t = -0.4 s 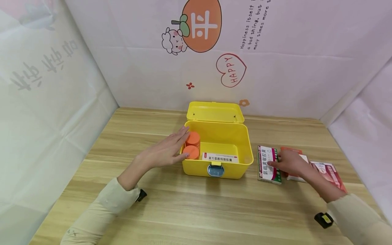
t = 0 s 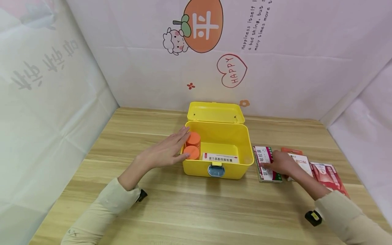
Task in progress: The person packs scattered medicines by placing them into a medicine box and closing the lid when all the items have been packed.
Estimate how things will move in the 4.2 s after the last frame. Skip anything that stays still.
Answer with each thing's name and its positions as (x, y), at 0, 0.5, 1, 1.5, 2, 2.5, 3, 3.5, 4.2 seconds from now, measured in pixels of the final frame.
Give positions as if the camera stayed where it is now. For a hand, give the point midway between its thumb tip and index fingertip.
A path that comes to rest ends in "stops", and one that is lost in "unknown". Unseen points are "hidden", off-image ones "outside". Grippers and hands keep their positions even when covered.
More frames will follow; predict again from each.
white, green and magenta medicine carton: (267, 164) (266, 164) (266, 163) (265, 162) (266, 161) (270, 157) (273, 156) (275, 154) (277, 154)
right hand: (271, 167) (269, 165) (266, 162) (265, 158) (268, 158) (274, 153) (277, 152) (280, 150) (283, 149)

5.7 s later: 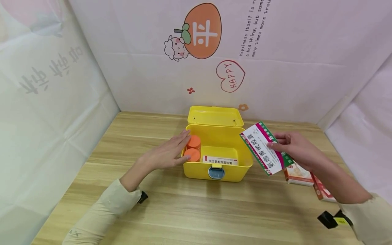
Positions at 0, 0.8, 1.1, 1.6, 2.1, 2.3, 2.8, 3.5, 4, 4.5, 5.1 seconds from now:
white, green and magenta medicine carton: (266, 148) (257, 148) (253, 146) (247, 146) (241, 143) (239, 142) (234, 141) (227, 145) (225, 149) (223, 151) (223, 153)
right hand: (270, 142) (260, 141) (256, 139) (252, 139) (245, 136) (244, 135) (239, 133) (232, 138) (227, 143) (225, 144) (225, 148)

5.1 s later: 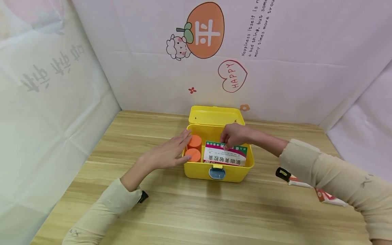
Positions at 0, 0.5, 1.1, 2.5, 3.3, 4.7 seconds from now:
right hand: (226, 148) (224, 151) (224, 157) (237, 148) (251, 150) (273, 149)

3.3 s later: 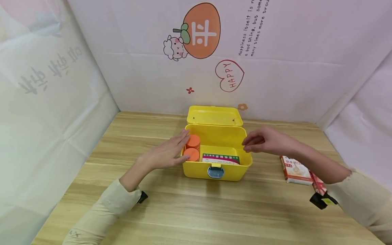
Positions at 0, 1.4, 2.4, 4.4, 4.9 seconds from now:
right hand: (248, 149) (270, 147) (285, 153) unknown

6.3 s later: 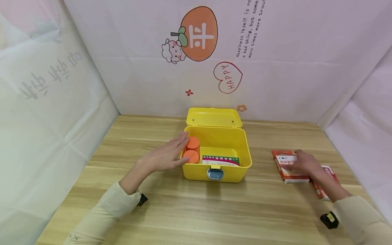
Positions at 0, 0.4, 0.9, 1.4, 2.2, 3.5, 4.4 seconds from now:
orange and white bandage box: (290, 167) (290, 166) (288, 165) (287, 164) (287, 162) (287, 159) (281, 155)
right hand: (294, 161) (294, 159) (293, 160) (295, 157) (294, 157) (296, 153) (289, 148)

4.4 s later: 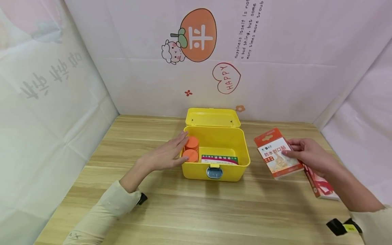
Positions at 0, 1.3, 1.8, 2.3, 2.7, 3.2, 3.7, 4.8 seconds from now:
orange and white bandage box: (278, 154) (272, 147) (267, 146) (261, 145) (255, 145) (250, 144) (244, 142) (233, 140)
right hand: (286, 147) (279, 141) (273, 140) (266, 139) (260, 139) (255, 138) (249, 136) (237, 135)

